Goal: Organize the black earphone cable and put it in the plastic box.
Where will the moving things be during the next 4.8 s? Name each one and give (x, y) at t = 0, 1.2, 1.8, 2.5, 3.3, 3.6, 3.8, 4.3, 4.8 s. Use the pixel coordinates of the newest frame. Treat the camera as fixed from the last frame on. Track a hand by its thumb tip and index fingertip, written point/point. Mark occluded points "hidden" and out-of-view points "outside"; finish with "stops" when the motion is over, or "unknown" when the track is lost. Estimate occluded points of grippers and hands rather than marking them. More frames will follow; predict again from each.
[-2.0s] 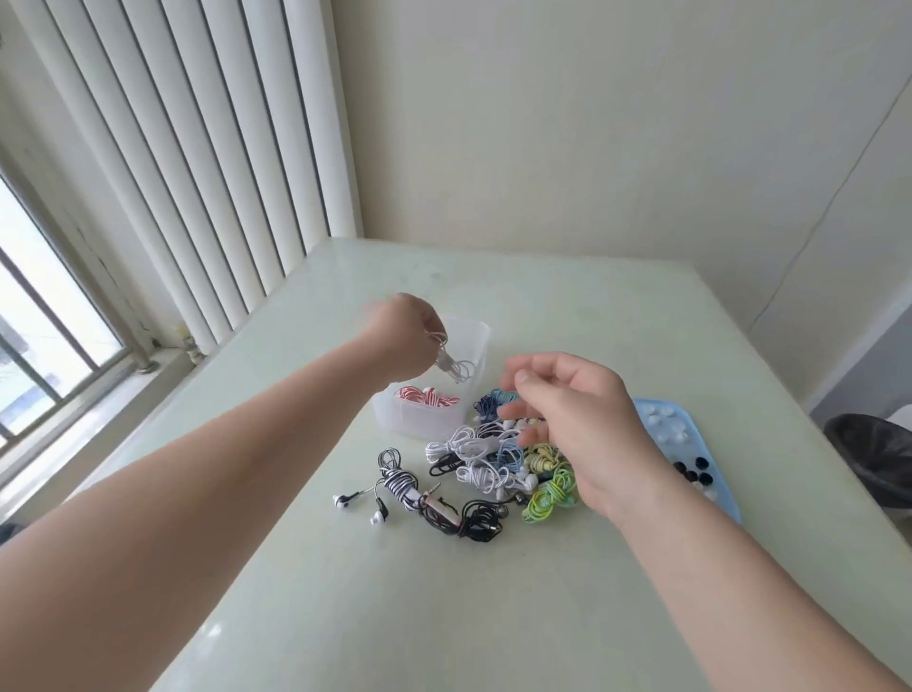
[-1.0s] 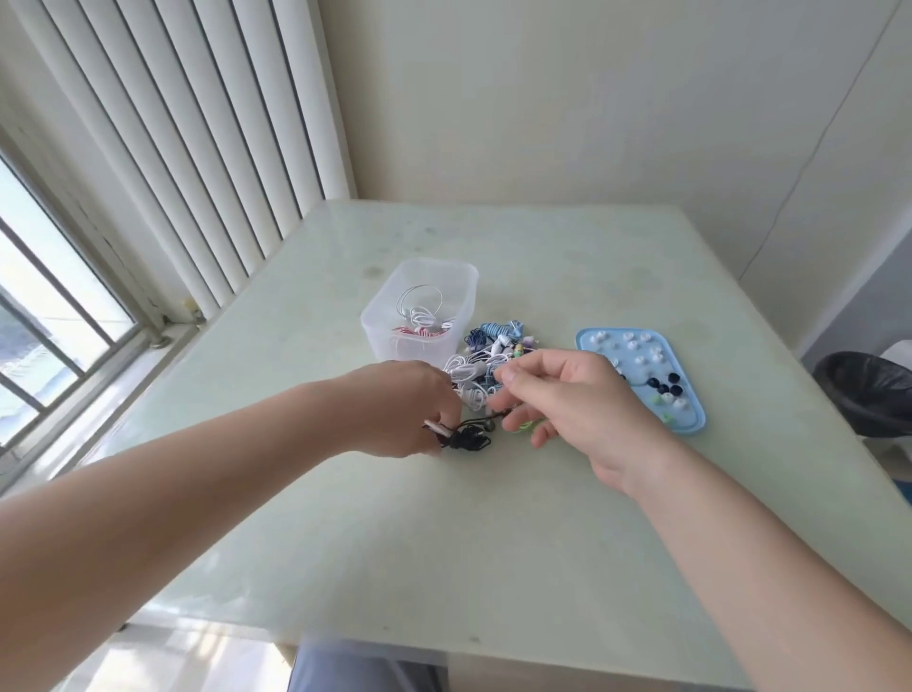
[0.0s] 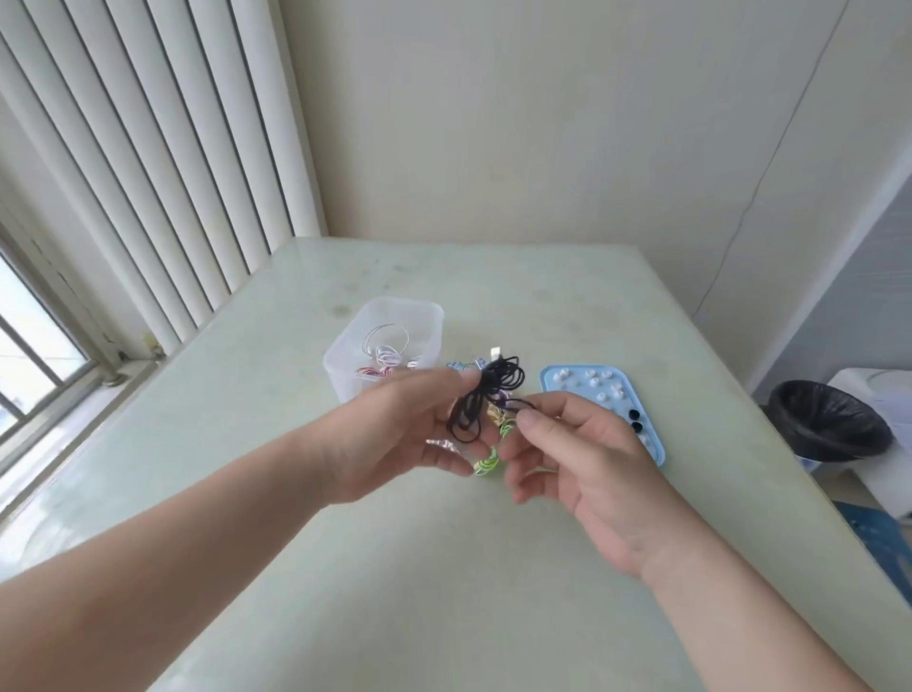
black earphones: (489, 391) (519, 507) (532, 498) (527, 500) (553, 514) (553, 512) (552, 513) (546, 495) (546, 498)
black ear tip: (634, 415) (634, 415) (634, 415) (634, 415) (634, 415) (634, 415) (630, 418) (599, 424) (560, 431)
left hand: (477, 382)/(492, 419) (530, 471)/(546, 455) (527, 437)/(539, 435) (534, 440)/(535, 429) (562, 452)/(564, 439) (559, 450)/(559, 436) (558, 450)/(558, 437) (544, 438)/(540, 427) (549, 441)/(549, 430)
right hand: (520, 420)/(508, 423) (549, 478)/(539, 452) (559, 461)/(555, 453) (551, 467)/(553, 464) (643, 418)/(639, 424) (637, 431)/(633, 425) (643, 428)/(638, 422) (566, 414)/(564, 402) (564, 446)/(563, 434)

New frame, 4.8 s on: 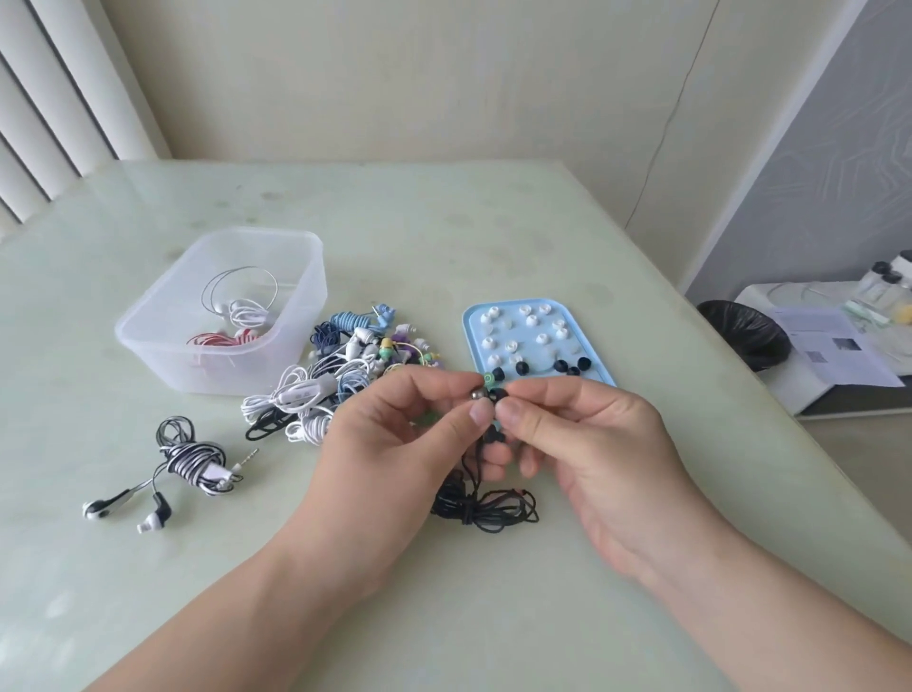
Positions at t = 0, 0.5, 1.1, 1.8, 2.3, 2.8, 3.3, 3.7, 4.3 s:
left hand: (483, 414)/(480, 397) (491, 424)/(482, 410) (483, 415)/(488, 409) (483, 419)/(485, 412) (488, 426)/(487, 422) (485, 424)/(486, 419) (489, 430)/(499, 420) (484, 425)/(484, 413) (481, 427)/(495, 421)
right hand: (504, 420)/(502, 400) (510, 422)/(501, 400) (509, 420)/(501, 405) (507, 429)/(504, 411) (508, 424)/(514, 419) (513, 421)/(514, 415) (517, 422)/(507, 406) (514, 419)/(511, 401) (506, 420)/(498, 412)

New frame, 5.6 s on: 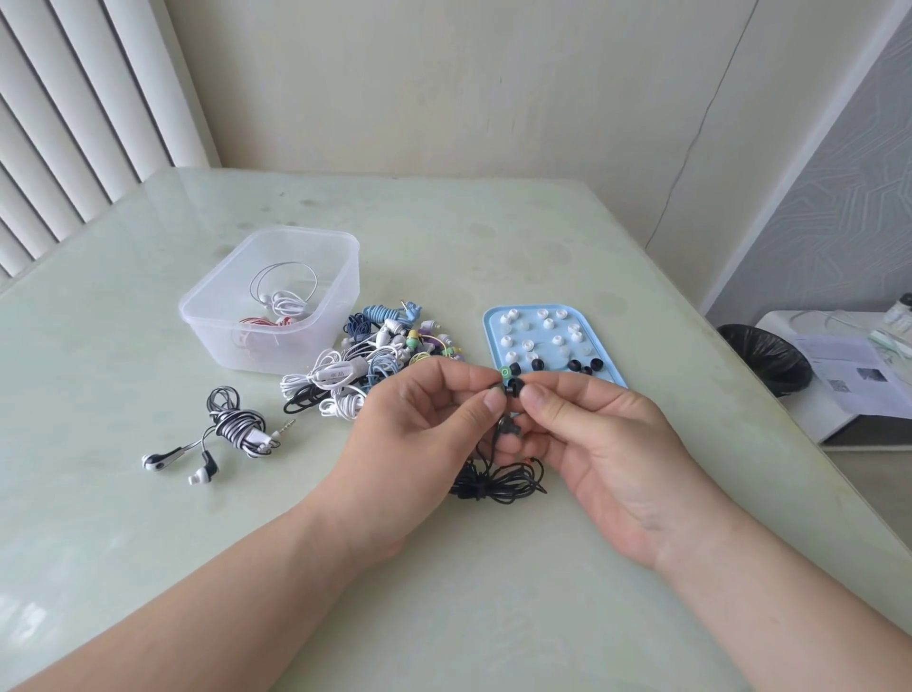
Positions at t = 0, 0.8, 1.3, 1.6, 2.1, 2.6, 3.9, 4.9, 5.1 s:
left hand: (489, 399)/(494, 395) (492, 401)/(493, 401) (500, 411)/(494, 409) (496, 408)/(489, 410) (494, 406)/(493, 394) (498, 409)/(505, 402) (502, 412)/(502, 410) (506, 413)/(505, 410) (501, 401)/(503, 387)
right hand: (527, 404)/(509, 389) (516, 410)/(512, 399) (524, 404)/(526, 395) (521, 409)/(522, 403) (520, 401)/(520, 395) (519, 408)/(523, 405) (525, 405)/(524, 406) (529, 406)/(525, 384) (529, 402)/(527, 370)

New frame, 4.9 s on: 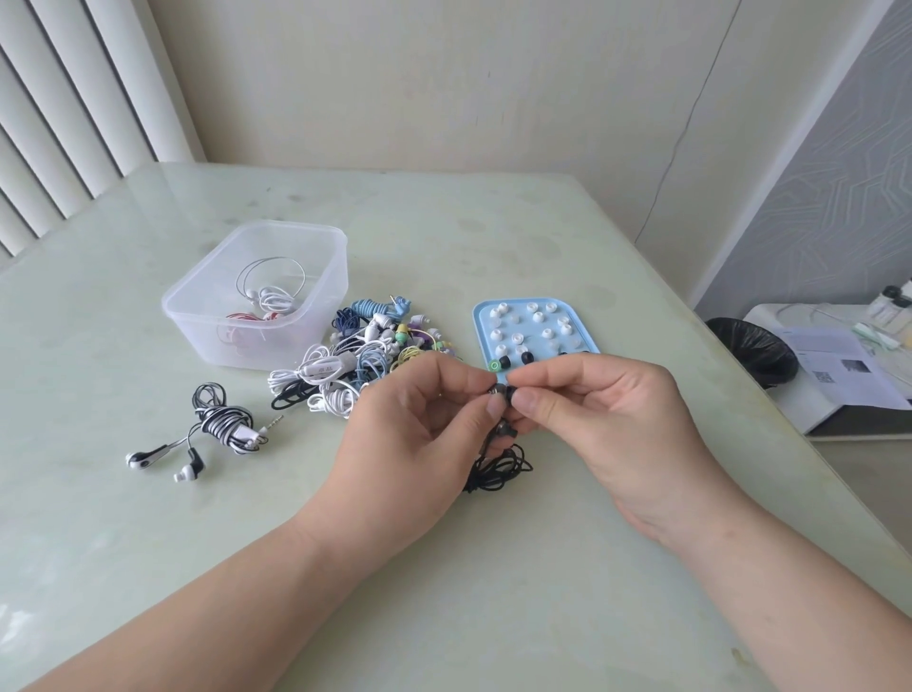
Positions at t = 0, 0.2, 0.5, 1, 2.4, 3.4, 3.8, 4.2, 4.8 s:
black ear tip: (510, 392) (509, 384) (512, 386) (509, 384) (497, 381) (509, 381) (505, 384) (493, 381) (504, 378)
left hand: (495, 405)/(494, 402) (490, 393)/(491, 379) (487, 395)/(496, 380) (490, 397)/(497, 386) (486, 397)/(481, 391) (488, 396)/(493, 389) (486, 395)/(486, 389) (482, 390)/(480, 389) (487, 398)/(477, 396)
right hand: (519, 398)/(514, 376) (518, 394)/(516, 362) (522, 399)/(507, 379) (515, 399)/(506, 392) (510, 389)/(505, 389) (518, 392)/(506, 368) (518, 404)/(508, 388) (499, 399)/(502, 385) (510, 397)/(508, 382)

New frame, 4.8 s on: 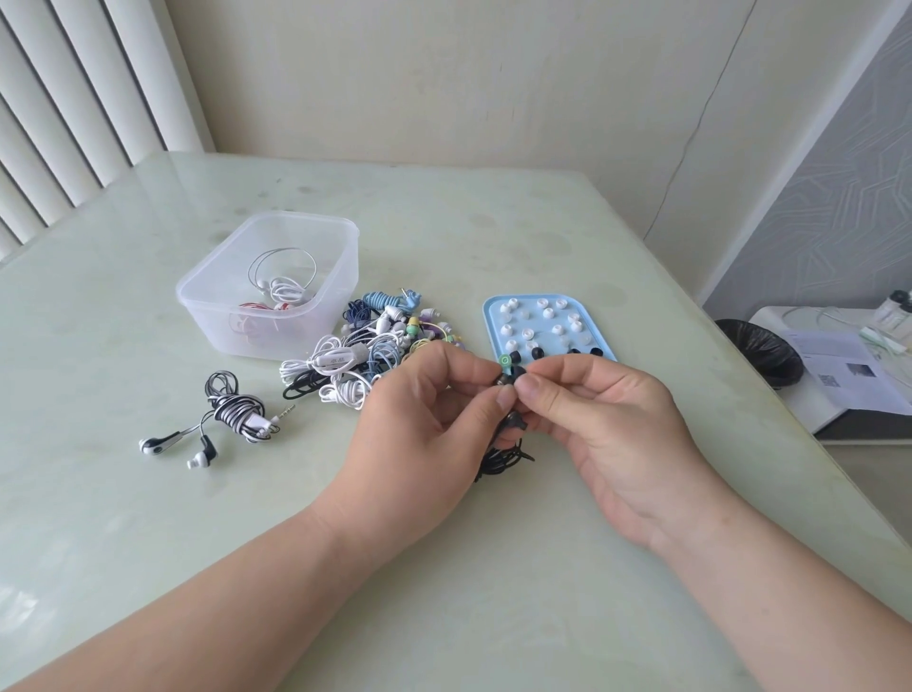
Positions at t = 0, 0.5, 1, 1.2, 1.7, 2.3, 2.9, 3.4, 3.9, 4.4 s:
black ear tip: (517, 372) (512, 380) (508, 378) (501, 374) (503, 374) (517, 381) (534, 374) (531, 401) (528, 430) (531, 427)
left hand: (500, 392)/(490, 390) (496, 393)/(492, 394) (498, 394)/(491, 395) (492, 388)/(486, 388) (495, 394)/(494, 389) (495, 391)/(502, 389) (466, 444)/(504, 393) (491, 402)/(497, 387) (507, 399)/(510, 391) (495, 396)/(505, 380)
right hand: (524, 392)/(521, 376) (521, 395)/(518, 387) (518, 392)/(517, 379) (521, 388)/(512, 374) (523, 379)/(514, 379) (527, 392)/(520, 373) (546, 384)/(537, 369) (531, 403)/(524, 397) (602, 346)/(591, 348) (564, 321)/(553, 325)

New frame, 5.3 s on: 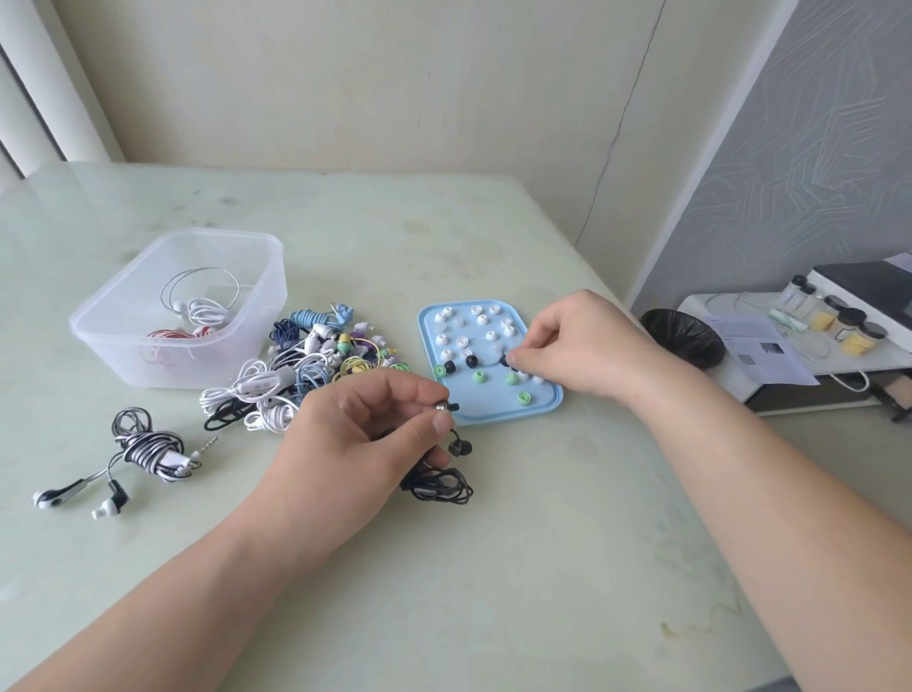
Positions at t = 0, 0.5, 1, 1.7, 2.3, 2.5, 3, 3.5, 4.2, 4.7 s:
black ear tip: (465, 448) (461, 444) (452, 438) (452, 450) (453, 450) (451, 451) hidden hidden hidden (461, 474)
left hand: (441, 420)/(441, 407) (434, 417)/(437, 394) (424, 407)/(432, 389) (431, 418)/(436, 407) (430, 414)/(435, 407) (431, 415)/(436, 408) (432, 416)/(438, 411) (427, 413)/(427, 375) (425, 413)/(430, 389) (427, 414)/(439, 410)
right hand: (508, 358)/(523, 364) (516, 347)/(512, 347) (462, 414)/(458, 391) (459, 420)/(451, 400) (458, 416)/(455, 406) (457, 417)/(454, 407) (451, 410)/(447, 405) (456, 408)/(450, 406) (459, 408)/(453, 400) (455, 421)/(448, 397)

